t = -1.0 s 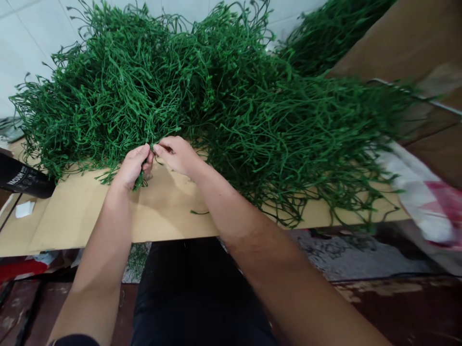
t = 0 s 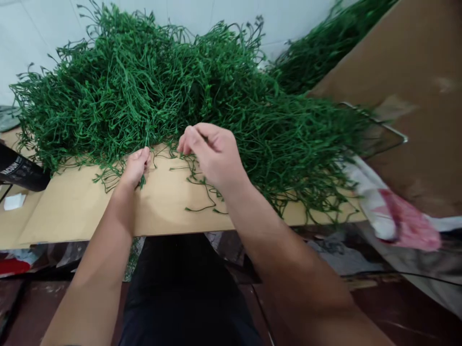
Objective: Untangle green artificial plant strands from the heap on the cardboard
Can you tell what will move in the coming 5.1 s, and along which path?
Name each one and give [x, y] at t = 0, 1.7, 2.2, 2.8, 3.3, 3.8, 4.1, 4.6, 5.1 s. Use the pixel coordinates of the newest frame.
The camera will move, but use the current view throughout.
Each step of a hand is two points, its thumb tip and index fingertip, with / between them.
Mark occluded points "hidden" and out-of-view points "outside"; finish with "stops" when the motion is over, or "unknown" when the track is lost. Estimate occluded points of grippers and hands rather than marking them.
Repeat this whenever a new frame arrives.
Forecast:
small tangled bunch of green plant strands: [144, 173] [153, 170] [154, 166] [161, 166] [160, 162] [159, 164] [163, 160] [164, 161] [162, 166]
left hand: [152, 144]/[147, 162] [154, 148]/[161, 156] [160, 151]/[161, 148] [161, 158]/[170, 144] [160, 151]/[161, 150] [141, 147]/[138, 137] [160, 143]/[162, 148] [167, 150]/[164, 152] [160, 151]/[160, 151]
right hand: [188, 128]/[196, 156] [270, 99]/[272, 120] [298, 97]/[319, 96] [200, 141]/[203, 140] [168, 149]/[173, 156] [179, 133]/[185, 143] [168, 161]/[164, 156] [169, 162]/[170, 157] [171, 162]/[177, 171]

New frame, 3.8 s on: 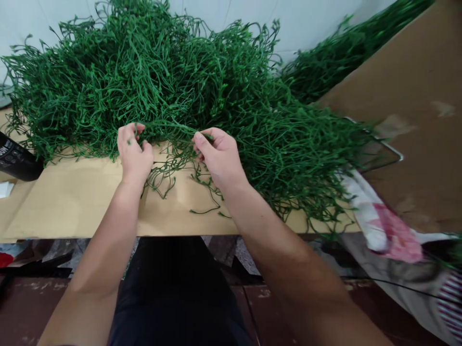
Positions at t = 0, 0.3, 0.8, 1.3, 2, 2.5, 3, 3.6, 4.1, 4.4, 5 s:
small tangled bunch of green plant strands: [165, 161] [170, 157] [172, 158] [169, 163] [168, 170] [168, 173] [178, 178] [179, 173] [179, 171] [168, 167] [178, 169]
green artificial plant strand: hidden hidden hidden hidden hidden hidden hidden [196, 165] [196, 164] [158, 200] hidden
left hand: [147, 141]/[144, 130] [170, 138]/[171, 144] [175, 146]/[172, 149] [167, 147]/[167, 147] [172, 134]/[175, 153] [170, 137]/[171, 156] [185, 145]/[178, 162] [179, 143]/[183, 155] [172, 145]/[175, 155] [157, 142]/[161, 150] [172, 143]/[173, 154]
right hand: [192, 130]/[196, 141] [176, 158]/[172, 153] [178, 160]/[179, 154] [181, 159]/[186, 169] [177, 163]/[182, 173] [176, 169]/[170, 179] [180, 190]/[178, 196] [203, 165]/[194, 169] [201, 165]/[197, 174] [161, 225]/[160, 239] [254, 137]/[254, 132]

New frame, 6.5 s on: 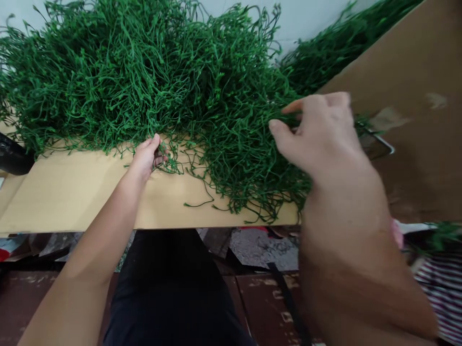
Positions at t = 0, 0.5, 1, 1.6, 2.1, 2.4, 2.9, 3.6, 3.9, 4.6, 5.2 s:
small tangled bunch of green plant strands: [167, 161] [171, 161] [165, 155] [169, 157] [173, 162] [179, 165] stops
green artificial plant strand: hidden hidden hidden [278, 113] [200, 137] [188, 145] [192, 147] [190, 145] [194, 137] [349, 90] hidden
left hand: [159, 133]/[161, 142] [163, 135]/[164, 145] [152, 134]/[156, 143] [159, 134]/[163, 146] [170, 136]/[178, 144] [179, 142]/[182, 147] [184, 151]/[178, 149] [181, 150]/[180, 152] [189, 155]/[184, 156] [182, 148]/[178, 151] [188, 158]/[181, 157]
right hand: [269, 116]/[279, 119] [178, 149]/[176, 158] [152, 214]/[151, 222] [306, 99]/[289, 127] [222, 117]/[223, 145] [203, 127]/[205, 149] [204, 138]/[204, 154] [210, 124]/[209, 147] [212, 115]/[214, 135] [327, 96]/[334, 111] [184, 148]/[184, 153]

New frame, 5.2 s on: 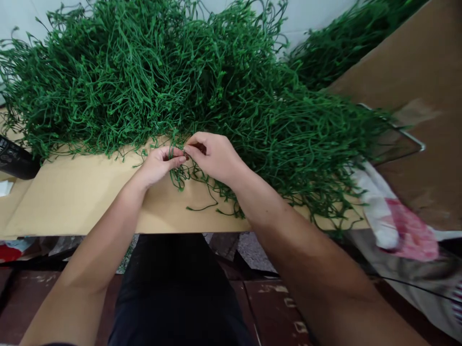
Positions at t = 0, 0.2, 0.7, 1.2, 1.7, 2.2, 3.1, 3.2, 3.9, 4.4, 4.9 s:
small tangled bunch of green plant strands: [179, 171] [179, 170] [166, 164] [148, 156] [143, 158] [170, 150] [173, 154] [174, 154] [172, 156] [156, 151] [170, 151]
green artificial plant strand: hidden hidden hidden hidden hidden hidden hidden hidden [186, 157] [218, 162] hidden
left hand: [188, 159]/[181, 158] [189, 158]/[182, 159] [145, 119]/[170, 139] [114, 120]/[140, 121] [97, 121]/[119, 108] [175, 143]/[175, 134] [165, 143]/[165, 152] [165, 144]/[165, 152] unknown
right hand: [184, 150]/[184, 154] [190, 156]/[186, 155] [317, 76]/[354, 39] [154, 171]/[152, 164] [156, 178]/[156, 165] [164, 135]/[169, 146] [183, 144]/[185, 150] [186, 145]/[187, 146] [192, 157]/[198, 168] [249, 157]/[246, 190] [246, 127]/[250, 115]

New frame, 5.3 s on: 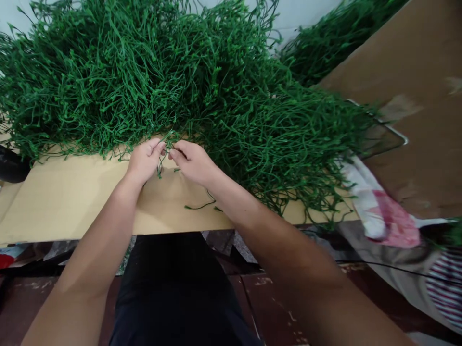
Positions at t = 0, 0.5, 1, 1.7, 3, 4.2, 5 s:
small tangled bunch of green plant strands: [165, 152] [165, 155] [173, 167] [164, 168] [170, 165] [141, 159] [157, 160]
green artificial plant strand: hidden hidden hidden hidden [177, 155] [142, 245] hidden
left hand: [163, 144]/[160, 156] [161, 145]/[160, 156] [174, 150]/[170, 163] unknown
right hand: [170, 152]/[172, 161] [179, 157]/[179, 167] [186, 173]/[188, 181] [177, 161]/[180, 177] [179, 158]/[178, 165] [169, 219]/[167, 238] [155, 161]/[163, 163]

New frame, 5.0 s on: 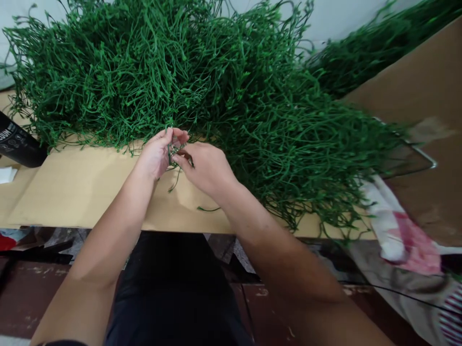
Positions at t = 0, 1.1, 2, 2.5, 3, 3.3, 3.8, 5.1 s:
small tangled bunch of green plant strands: [175, 157] [168, 162] [177, 158] [176, 159] [179, 164] [161, 160] [172, 151] [182, 144]
green artificial plant strand: hidden hidden hidden [188, 150] [182, 164] [153, 208] hidden hidden
left hand: [172, 129]/[181, 132] [165, 133]/[167, 141] [173, 127]/[179, 134] [175, 123]/[180, 134] [177, 135]/[180, 143] [153, 131]/[157, 139] [159, 111]/[167, 119] [173, 104]/[182, 111]
right hand: [173, 157]/[180, 160] [156, 225]/[155, 232] [178, 160]/[179, 163] [194, 149]/[195, 165] [184, 163]/[186, 175] [175, 201]/[181, 212] [295, 131]/[359, 91] [190, 141]/[192, 154]

